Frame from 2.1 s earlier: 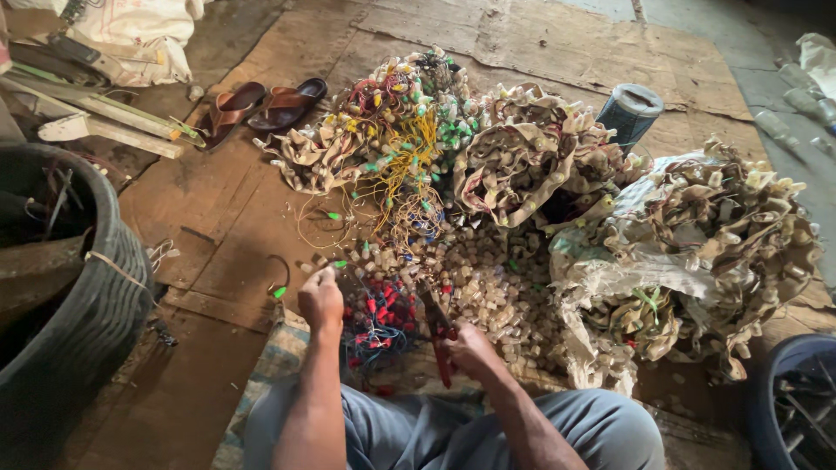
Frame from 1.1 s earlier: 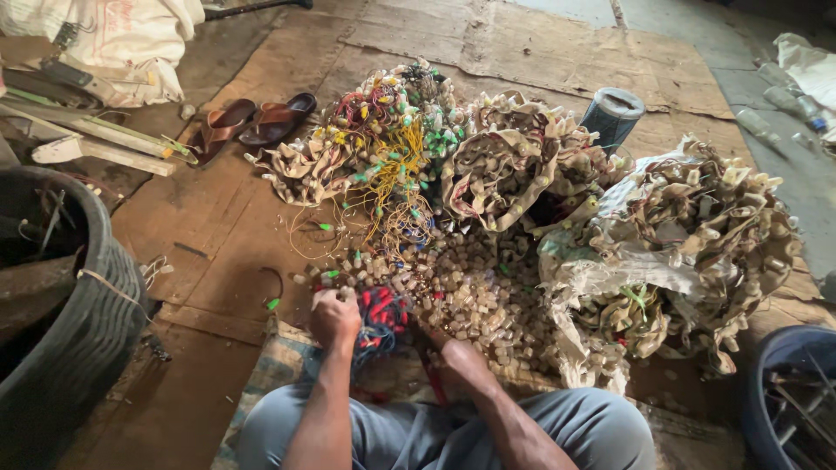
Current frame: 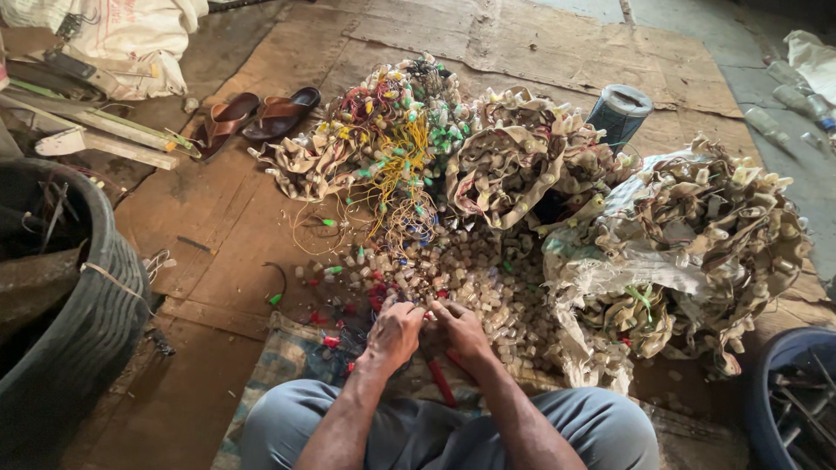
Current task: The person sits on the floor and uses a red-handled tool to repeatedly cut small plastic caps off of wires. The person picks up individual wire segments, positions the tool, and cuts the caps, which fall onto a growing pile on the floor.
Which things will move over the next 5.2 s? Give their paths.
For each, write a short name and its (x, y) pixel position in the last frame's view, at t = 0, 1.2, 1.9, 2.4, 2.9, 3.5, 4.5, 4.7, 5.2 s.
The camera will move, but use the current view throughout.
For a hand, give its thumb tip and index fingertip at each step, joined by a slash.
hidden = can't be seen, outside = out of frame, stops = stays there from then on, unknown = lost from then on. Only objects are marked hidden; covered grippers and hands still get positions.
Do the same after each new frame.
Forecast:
red-handled cutting pliers: (432, 359) (432, 359) (432, 359) (430, 355) (432, 319) (423, 326) (444, 309) (437, 337) (430, 354)
tangled blue wire bundle with red caps: (355, 334) (352, 332) (351, 331) (353, 334) (356, 332) (357, 336) (374, 323) (371, 325) (358, 325)
left hand: (415, 324)/(418, 323) (409, 321)/(417, 298) (417, 318)/(419, 309) (414, 306)/(412, 302) (373, 286)/(374, 286) (380, 290)/(382, 292) (342, 266)/(344, 268) (364, 267)/(356, 272) (387, 284)/(377, 280)
right hand: (434, 312)/(429, 315) (432, 314)/(427, 305) (430, 312)/(425, 312) (445, 363)/(453, 362) (444, 354)/(427, 334) (438, 356)/(427, 336) (444, 328)/(439, 329) (440, 355)/(441, 360) (437, 339)/(442, 330)

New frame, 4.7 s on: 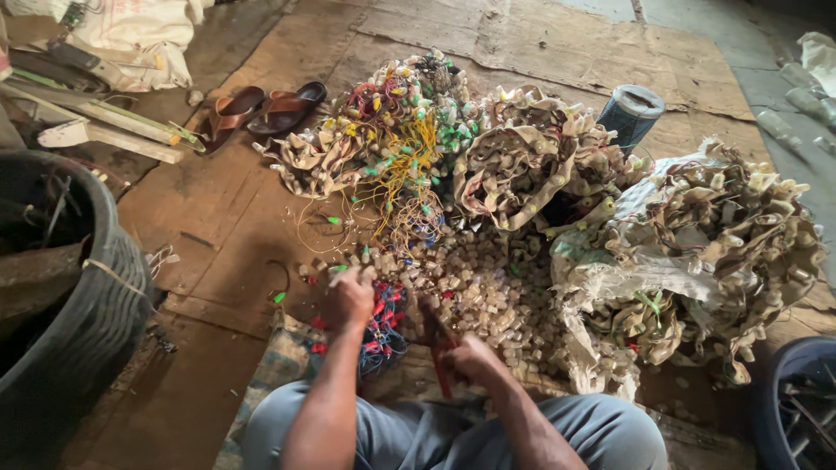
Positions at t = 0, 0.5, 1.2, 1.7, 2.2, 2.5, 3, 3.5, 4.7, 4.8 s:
red-handled cutting pliers: (439, 341) (432, 358) (432, 358) (432, 358) (432, 358) (432, 358) (432, 358) (432, 358) (425, 327) (425, 328)
tangled blue wire bundle with red caps: (372, 328) (359, 328) (356, 330) stops
left hand: (365, 268)/(357, 273) (388, 286)/(379, 281) (426, 312)/(424, 309) (424, 313)/(422, 310) (424, 311)/(420, 310) (423, 311)/(421, 309) (419, 313)/(418, 307) (420, 317)/(420, 303) (384, 285)/(382, 279) (384, 285)/(383, 279)
right hand: (441, 359)/(443, 363) (439, 342)/(444, 333) (439, 306)/(433, 309) (440, 305)/(437, 310) (436, 316)/(442, 307) (438, 310)/(437, 299) (433, 314)/(431, 306) (438, 306)/(433, 310) (437, 359)/(430, 343) (433, 360)/(430, 347)

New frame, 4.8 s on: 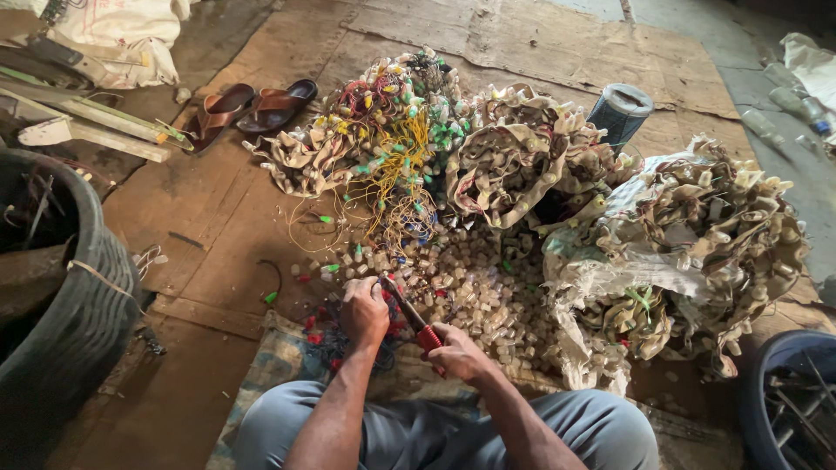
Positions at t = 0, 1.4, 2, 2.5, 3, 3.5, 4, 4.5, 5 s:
red-handled cutting pliers: (419, 326) (462, 305) (429, 347) (428, 361) stops
tangled blue wire bundle with red caps: (346, 332) (351, 329) (369, 324) (377, 321) (390, 322) (372, 335) (357, 330) stops
left hand: (379, 284)/(377, 278) (388, 286)/(386, 277) (370, 297)/(348, 298) (368, 300)/(370, 296) (394, 307)/(387, 295) (396, 305)/(392, 289) (405, 326)/(408, 320) (403, 323)/(411, 314) (409, 320)/(407, 319)
right hand: (427, 359)/(425, 345) (448, 312)/(449, 319) (430, 360)/(436, 365) (433, 339)/(431, 327) (395, 344)/(395, 331) (417, 313)/(415, 327) (428, 315)/(427, 310) (422, 322)/(421, 318) (429, 311)/(423, 308)

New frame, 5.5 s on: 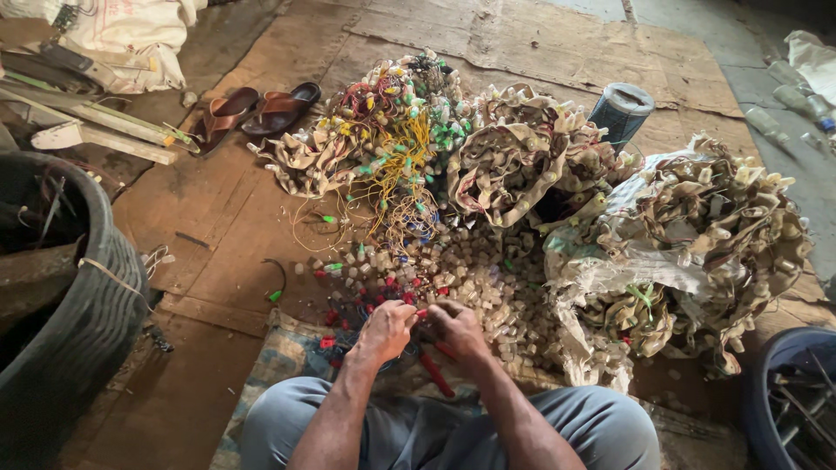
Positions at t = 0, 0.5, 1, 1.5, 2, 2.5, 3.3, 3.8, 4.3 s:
red-handled cutting pliers: (428, 360) (428, 360) (428, 360) (427, 343) (442, 329) (435, 338) (436, 338) (439, 339) (446, 328)
left hand: (414, 316)/(413, 315) (417, 320)/(413, 313) (412, 313)/(409, 313) (397, 298)/(396, 299) (395, 298)/(391, 297) (397, 299)/(395, 301) (394, 302)/(398, 299) (396, 311)/(400, 307) (397, 298)/(400, 296)
right hand: (433, 306)/(430, 303) (432, 308)/(428, 310) (438, 319)/(437, 315) (438, 356)/(447, 361) (463, 365)/(450, 343) (454, 361)/(453, 354) (457, 370)/(452, 355) (462, 365)/(457, 352) (444, 340)/(443, 356)

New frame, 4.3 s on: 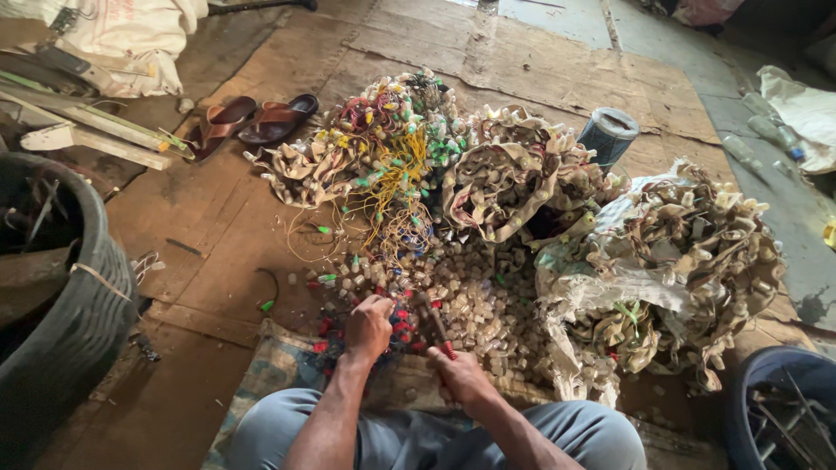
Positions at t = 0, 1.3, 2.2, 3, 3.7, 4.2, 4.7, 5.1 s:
red-handled cutting pliers: (439, 341) (426, 346) (442, 334) (438, 362) (434, 374) (431, 383) (431, 383) (426, 375)
tangled blue wire bundle with red caps: (359, 334) (357, 336) (366, 340) (349, 290) (384, 310) (369, 331) (359, 337) (359, 336)
left hand: (390, 308)/(393, 307) (391, 311)/(393, 307) (374, 298)/(368, 289) (308, 287)/(308, 280) (352, 296)/(355, 287) (323, 293)/(321, 279) (408, 332)/(408, 333) (400, 321)/(398, 320)
right hand: (435, 352)/(434, 369) (435, 375)/(430, 369) (437, 346)/(439, 355) (437, 353)/(447, 342) (408, 325)/(410, 314) (437, 335)/(424, 322) (430, 328)/(426, 321) (432, 370)/(444, 375)

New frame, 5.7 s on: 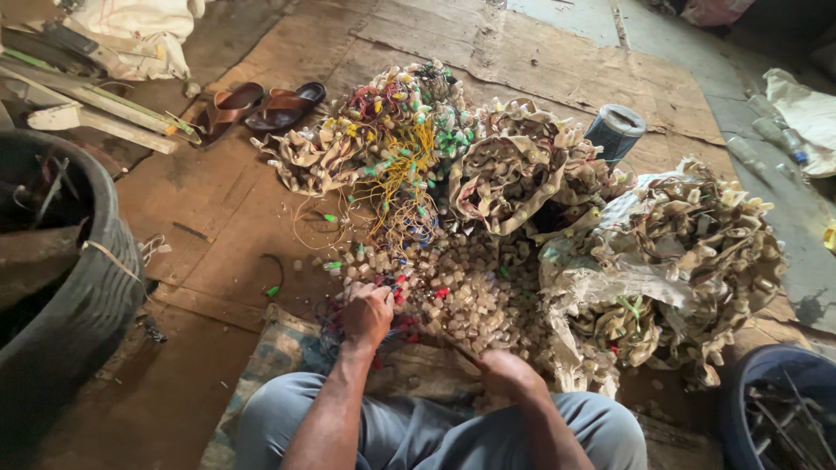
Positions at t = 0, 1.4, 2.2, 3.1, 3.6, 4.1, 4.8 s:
red-handled cutting pliers: (473, 362) (431, 320) (467, 324) (454, 367) (454, 367) (450, 352) (460, 315)
left hand: (393, 293)/(389, 293) (395, 297)/(393, 294) (437, 286)/(436, 282) (437, 327)/(439, 310) (442, 325)/(441, 312) (417, 297)/(414, 295) (404, 277)/(404, 274)
right hand: (482, 368)/(477, 366) (430, 334)/(433, 347) (459, 327)/(457, 338) (452, 312)/(443, 314) (459, 314)/(450, 313) (452, 359)/(455, 357) (469, 354)/(457, 334)

